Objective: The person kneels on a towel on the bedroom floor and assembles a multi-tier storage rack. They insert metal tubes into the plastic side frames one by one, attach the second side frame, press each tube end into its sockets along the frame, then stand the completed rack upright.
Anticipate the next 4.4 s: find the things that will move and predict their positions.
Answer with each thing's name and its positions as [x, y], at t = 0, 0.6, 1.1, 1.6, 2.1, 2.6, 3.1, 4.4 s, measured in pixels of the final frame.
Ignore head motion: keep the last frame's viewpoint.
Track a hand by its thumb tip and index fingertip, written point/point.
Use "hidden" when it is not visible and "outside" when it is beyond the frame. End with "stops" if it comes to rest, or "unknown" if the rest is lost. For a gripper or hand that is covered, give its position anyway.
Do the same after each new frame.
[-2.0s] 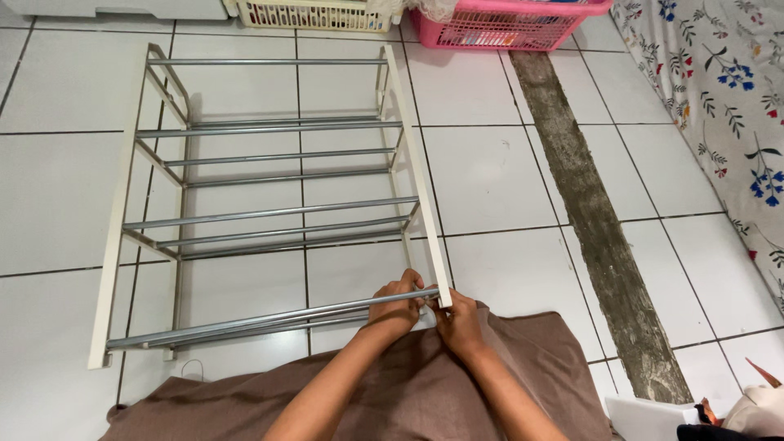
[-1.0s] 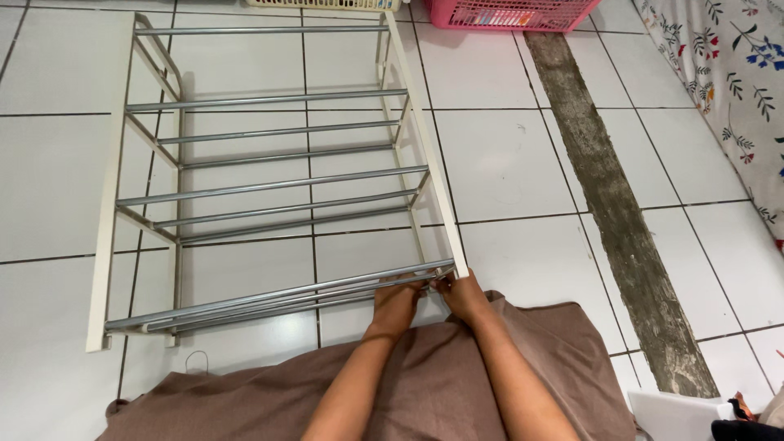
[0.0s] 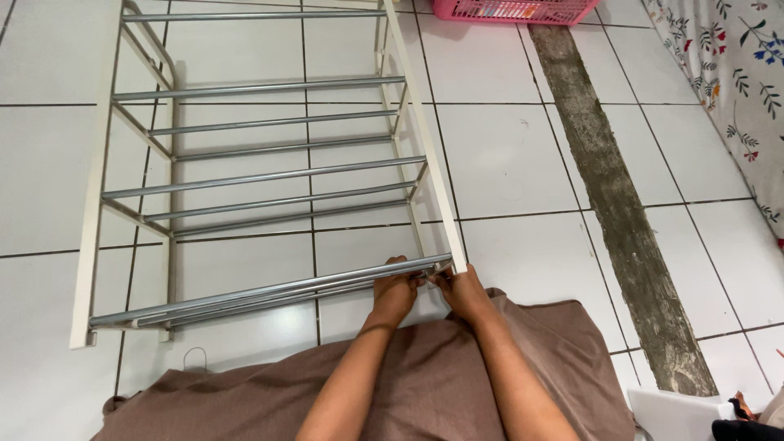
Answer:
left hand: [414, 279]/[413, 275] [407, 276]/[405, 275] [410, 280]/[411, 273] [412, 276]/[407, 271] [418, 274]/[409, 274] [414, 276]/[407, 275] [411, 275]/[406, 272] [413, 297]/[420, 288]

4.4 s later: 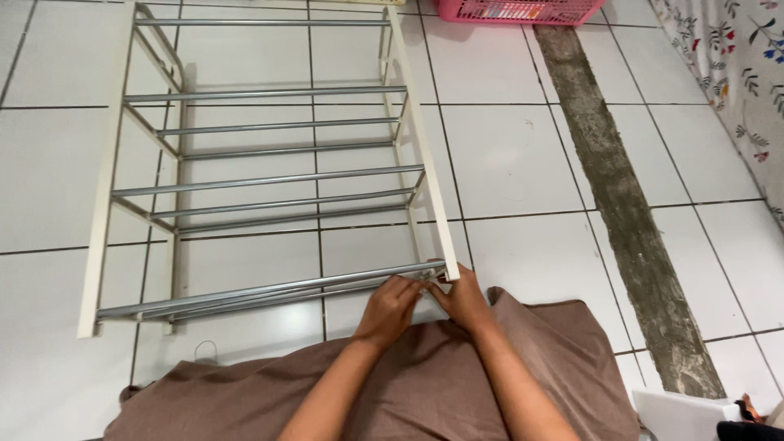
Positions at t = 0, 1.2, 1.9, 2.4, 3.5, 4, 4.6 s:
white plastic rack with metal tubes: [284, 169] [278, 167] [276, 169] [279, 170] [265, 179] [272, 186] [285, 89]
left hand: [414, 296]/[422, 287] [423, 287]/[424, 272] [419, 278]/[424, 269] [422, 277]/[423, 276] [408, 276]/[406, 265] [142, 230]/[122, 236] [165, 242]/[108, 228]
right hand: [428, 282]/[431, 269] [437, 277]/[434, 269] [435, 278]/[434, 272] [436, 282]/[433, 271] [432, 285]/[427, 277] [432, 183]/[416, 198] [472, 169]/[470, 171]

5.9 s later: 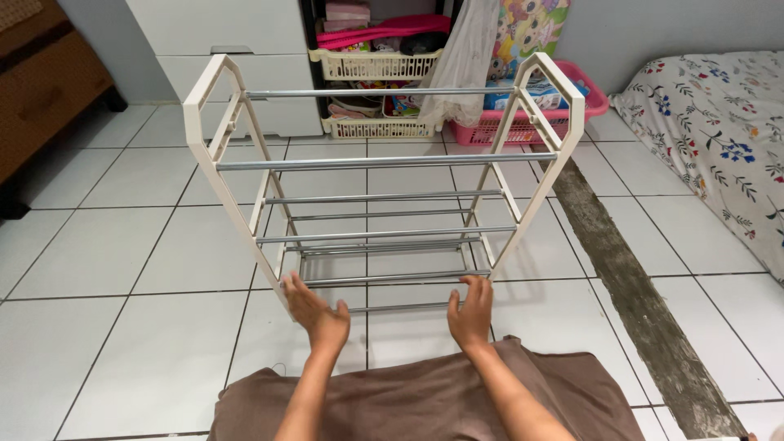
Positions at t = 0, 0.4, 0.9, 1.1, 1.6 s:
left hand: [340, 302]/[289, 276] [363, 292]/[347, 243] [365, 307]/[358, 255] [365, 303]/[357, 252] [368, 301]/[355, 251]
right hand: [456, 292]/[465, 279] [425, 285]/[442, 250] [419, 283]/[444, 245] [422, 282]/[444, 246] [460, 252]/[452, 247]

